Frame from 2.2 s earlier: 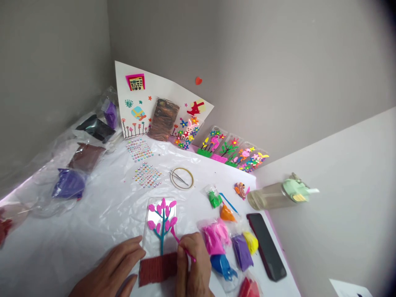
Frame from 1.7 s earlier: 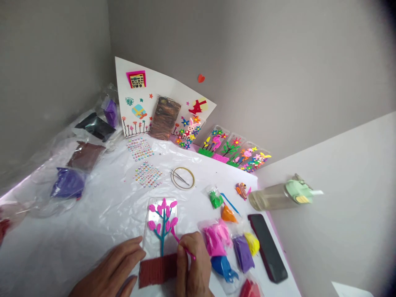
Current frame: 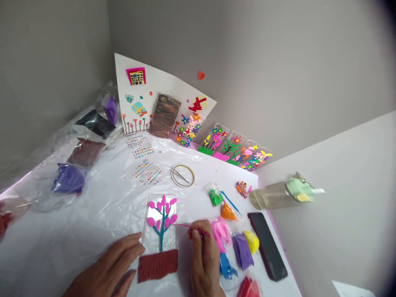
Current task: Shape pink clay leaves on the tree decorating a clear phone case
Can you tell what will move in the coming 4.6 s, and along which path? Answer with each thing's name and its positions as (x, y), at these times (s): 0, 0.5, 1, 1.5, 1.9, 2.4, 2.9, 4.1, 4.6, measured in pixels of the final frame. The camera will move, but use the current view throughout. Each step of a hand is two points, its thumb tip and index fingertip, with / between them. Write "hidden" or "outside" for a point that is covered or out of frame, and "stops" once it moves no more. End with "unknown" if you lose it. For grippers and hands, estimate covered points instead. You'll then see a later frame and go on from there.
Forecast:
pink sculpting tool: (193, 229) (192, 227) (194, 227) (194, 225) (196, 225) (204, 221) (199, 208) (203, 163) (203, 163)
left hand: (129, 271)/(144, 249) (128, 269)/(145, 249) (130, 271)/(144, 250) (129, 270)/(144, 250) (130, 270)/(145, 248) (126, 266)/(144, 245) (118, 255)/(139, 236) (128, 263)/(143, 240) unknown
right hand: (198, 229)/(189, 235) (197, 228)/(188, 233) (198, 228)/(190, 233) (199, 227)/(191, 230) (201, 226)/(192, 229) (206, 227)/(199, 222) (206, 227)/(197, 215) (179, 274)/(169, 247) (173, 261)/(175, 235)

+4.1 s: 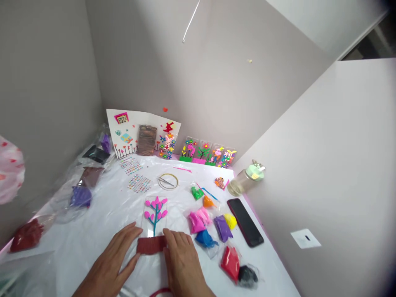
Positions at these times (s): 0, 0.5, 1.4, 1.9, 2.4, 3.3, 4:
right hand: (172, 250)/(162, 231) (168, 245)/(166, 223) (170, 232)/(170, 230) (175, 230)/(171, 233) (173, 230)/(169, 232) (173, 227)/(169, 228) (170, 236)/(168, 233)

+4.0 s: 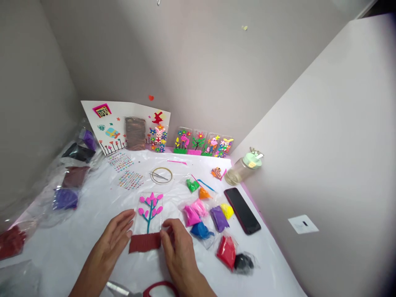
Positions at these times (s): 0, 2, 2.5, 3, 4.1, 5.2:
small bag of red clay: (226, 251) hidden (163, 295) (170, 287) (207, 279) (207, 279)
small bag of blue clay: (201, 231) (201, 231) (201, 231) (201, 231) (203, 237) (174, 271)

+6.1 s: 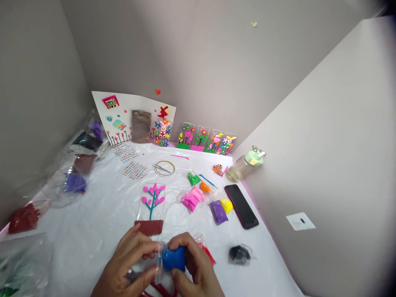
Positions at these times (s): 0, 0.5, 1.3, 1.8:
small bag of blue clay: (173, 258) (172, 262) (181, 250) (173, 252)
left hand: (160, 263)/(160, 249) (155, 262)/(157, 253) (146, 246)/(147, 247) (145, 253)/(133, 258)
right hand: (180, 284)/(170, 255) (165, 277)/(166, 258) (178, 262)/(179, 242) (166, 261)/(171, 247)

